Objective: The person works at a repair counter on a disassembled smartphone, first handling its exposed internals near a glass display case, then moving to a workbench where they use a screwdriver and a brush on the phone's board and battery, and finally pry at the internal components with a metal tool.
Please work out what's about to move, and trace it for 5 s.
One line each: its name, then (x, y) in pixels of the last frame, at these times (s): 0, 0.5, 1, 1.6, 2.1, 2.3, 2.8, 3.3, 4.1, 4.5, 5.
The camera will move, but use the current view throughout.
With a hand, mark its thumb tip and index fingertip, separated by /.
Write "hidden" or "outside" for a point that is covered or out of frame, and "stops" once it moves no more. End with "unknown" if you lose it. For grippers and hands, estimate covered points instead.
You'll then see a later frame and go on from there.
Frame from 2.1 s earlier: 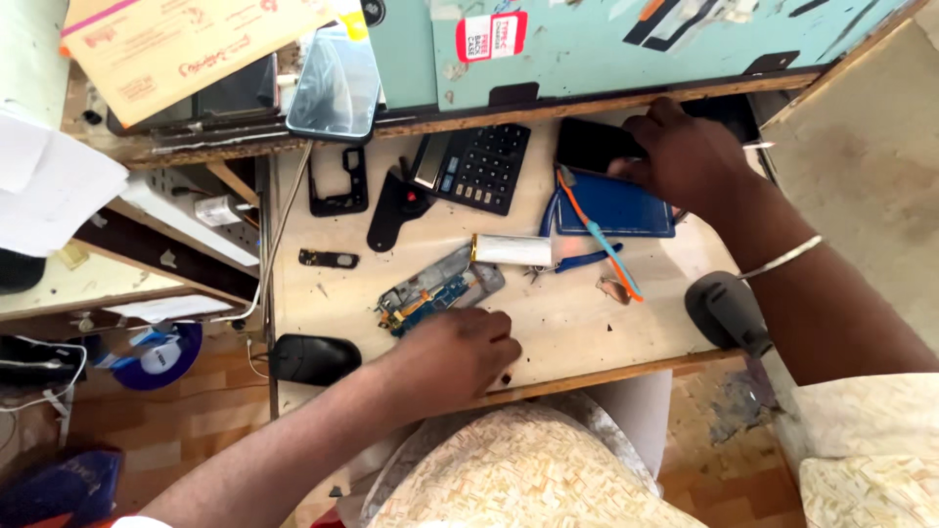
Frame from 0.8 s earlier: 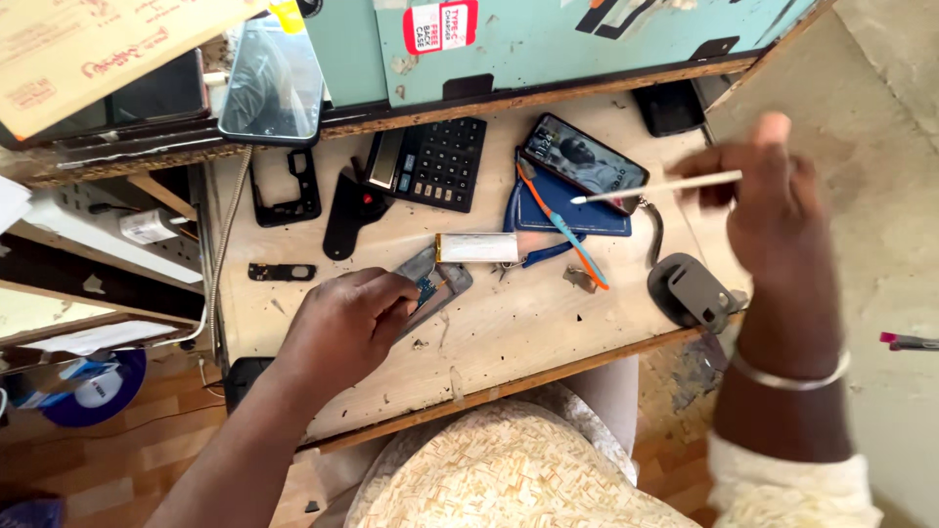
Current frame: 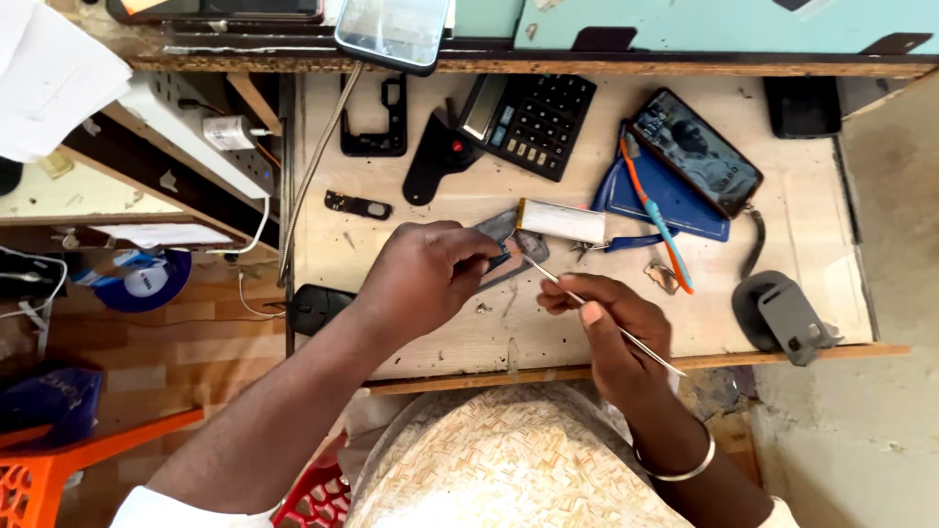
metal pry tool: (605, 317) (588, 316) (586, 337) (600, 348) (601, 347) (602, 351) (604, 350) stops
left hand: (485, 264)/(495, 251) (510, 277)/(518, 264) (510, 285)/(513, 271) (506, 272)/(520, 262) (511, 277)/(518, 265) (510, 276)/(516, 264) (508, 280)/(517, 267) (513, 290)/(524, 275) (508, 276)/(516, 266) stops
right hand: (582, 313)/(575, 291) (529, 284)/(531, 268) (537, 294)/(540, 276) (533, 304)/(538, 282) stops

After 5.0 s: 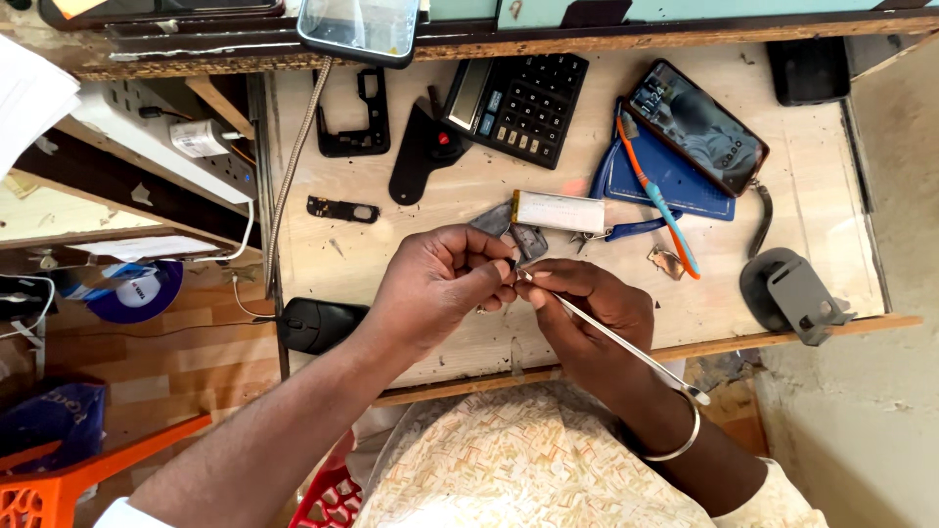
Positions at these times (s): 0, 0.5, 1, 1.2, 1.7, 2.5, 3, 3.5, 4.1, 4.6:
metal pry tool: (616, 337) (614, 336) (616, 333) (612, 335) (585, 323) (583, 318) (580, 317) (586, 315) stops
light blue smartphone with reflective screen: (358, 25) (358, 25) (358, 25) (358, 25) (358, 25) (358, 25) (358, 25) (358, 25) outside outside
left hand: (504, 268)/(512, 258) (506, 270)/(511, 261) (505, 273)/(513, 261) (504, 272)/(511, 259) (507, 284)/(511, 267) (514, 282)/(512, 263) (513, 281)/(514, 262) (507, 273)/(501, 249) outside outside
right hand: (535, 298)/(536, 278) (531, 297)/(532, 277) (539, 290)/(538, 272) (537, 290)/(534, 272) (517, 279)/(517, 260) (520, 270)/(516, 269) (518, 270)/(515, 258) (523, 268)/(522, 266) (519, 273)/(519, 271) (518, 274)/(515, 271)

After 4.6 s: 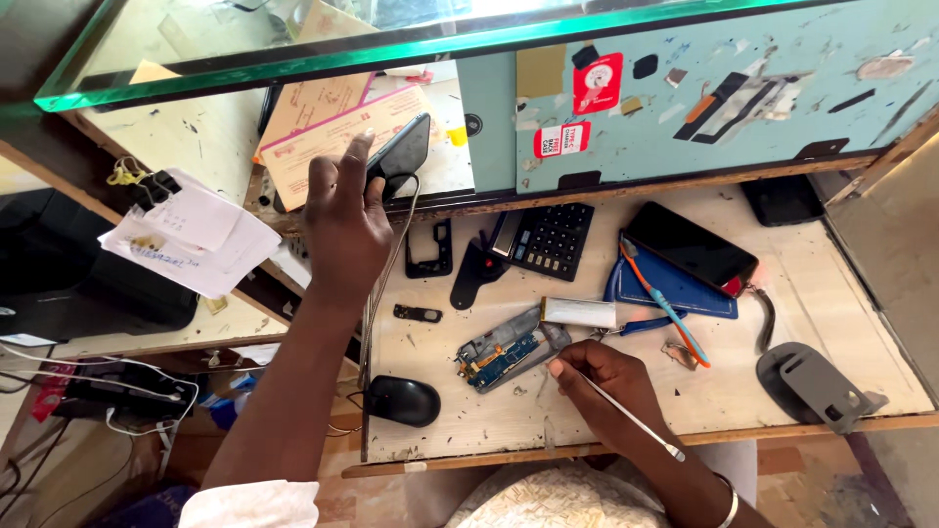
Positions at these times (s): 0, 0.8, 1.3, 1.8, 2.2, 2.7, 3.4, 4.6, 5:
metal pry tool: (624, 411) (623, 412) (631, 407) (628, 405) (629, 416) (642, 421) (638, 401) (620, 394) (623, 388)
light blue smartphone with reflective screen: (396, 153) (401, 176) (414, 175) (404, 183) stops
left hand: (378, 183)/(366, 136) (375, 152)/(358, 131) (398, 143)/(349, 120) (407, 114)/(404, 130) (543, 372)/(545, 347) (526, 345)/(528, 345) (530, 350)/(543, 336) (539, 355)/(541, 343) (542, 347)/(543, 338)
right hand: (554, 369)/(554, 368) (556, 368)/(557, 366) (561, 369)/(558, 359) (562, 369)/(561, 362) (558, 368)/(557, 360) (581, 365)/(577, 350) (563, 365)/(562, 348) (557, 363)/(560, 348) (561, 356)/(566, 342)

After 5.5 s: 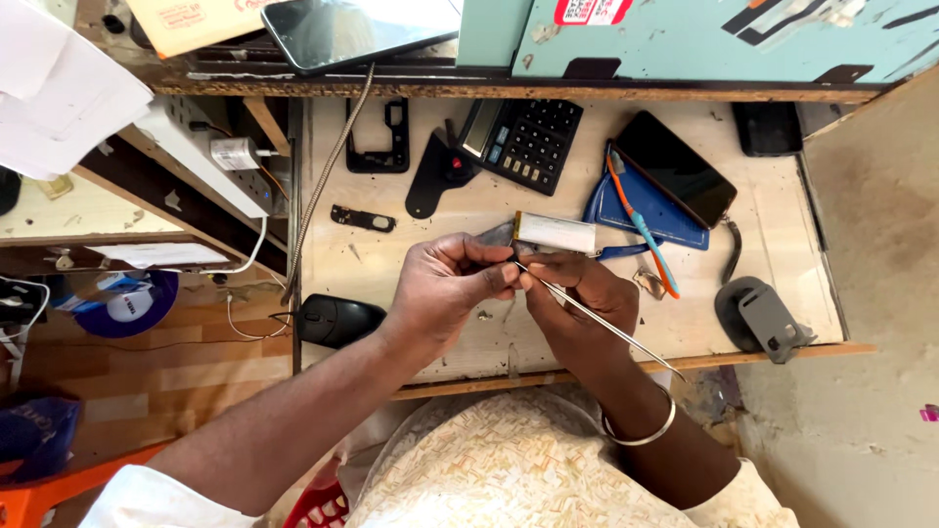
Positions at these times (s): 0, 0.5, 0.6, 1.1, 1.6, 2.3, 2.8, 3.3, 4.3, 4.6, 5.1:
metal pry tool: (600, 321) (600, 322) (599, 321) (596, 317) (576, 298) (559, 329) (575, 310) (582, 302) (570, 306) (588, 312) (561, 321)
disassembled phone with blue circuit board: (496, 241) (496, 241) (496, 241) (496, 241) (496, 241) (496, 241) (496, 241) (491, 258) (491, 261) (492, 261) (484, 259)
left hand: (507, 270)/(509, 258) (505, 273)/(506, 261) (506, 274)/(507, 262) (509, 268)/(508, 255) (452, 272)/(461, 260) (459, 279)/(469, 268) (463, 293)/(467, 276) (478, 293)/(476, 281) (472, 289)/(476, 283) (474, 288)/(474, 282) (446, 291)/(431, 273)
right hand: (527, 282)/(532, 268) (525, 279)/(533, 268) (526, 280)/(535, 269) (527, 282)/(536, 267) (523, 278)/(525, 268) (518, 309)/(522, 292) (531, 297)/(532, 278) (531, 298)/(535, 284) (522, 303)/(521, 286) (544, 297)/(544, 284) (529, 305)/(530, 296)

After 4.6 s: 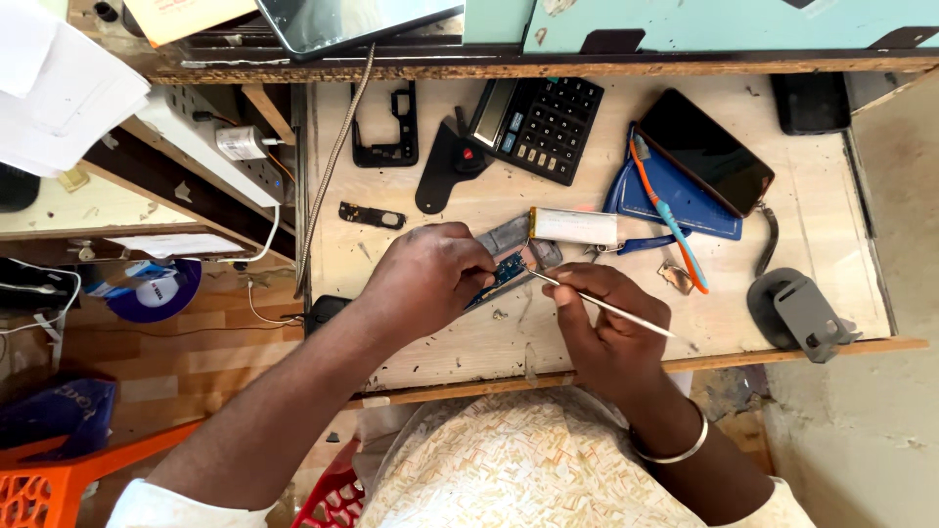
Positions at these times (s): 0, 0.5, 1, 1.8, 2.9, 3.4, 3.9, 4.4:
metal pry tool: (606, 307) (578, 315) (594, 322) (584, 363) (589, 356) (586, 369) (576, 373) (580, 374)
disassembled phone with blue circuit board: (499, 261) (489, 261) (478, 260) (477, 287) (471, 298) (471, 292) stops
left hand: (487, 280)/(487, 273) (458, 283)/(442, 264) (479, 320)/(461, 254) (486, 348)/(465, 312) stops
right hand: (560, 291)/(560, 277) (543, 298)/(545, 288) (549, 305)/(557, 295) (548, 354)/(550, 343) (555, 350)/(554, 344) (551, 356)/(547, 352) (546, 355)/(540, 351) (546, 356)/(538, 350)

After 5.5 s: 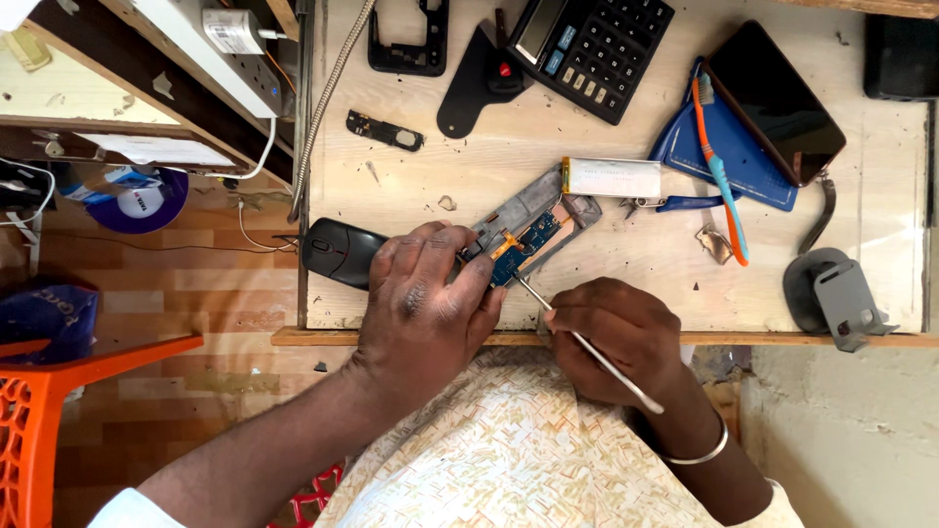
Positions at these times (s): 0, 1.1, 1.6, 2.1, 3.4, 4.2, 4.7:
metal pry tool: (588, 345) (594, 336) (597, 330) (596, 320) (619, 321) (605, 309) (622, 324)
right hand: (561, 320)/(557, 313) (563, 313)/(561, 309) (567, 303)/(568, 295) (565, 299)/(566, 287) (577, 294)/(594, 291) stops

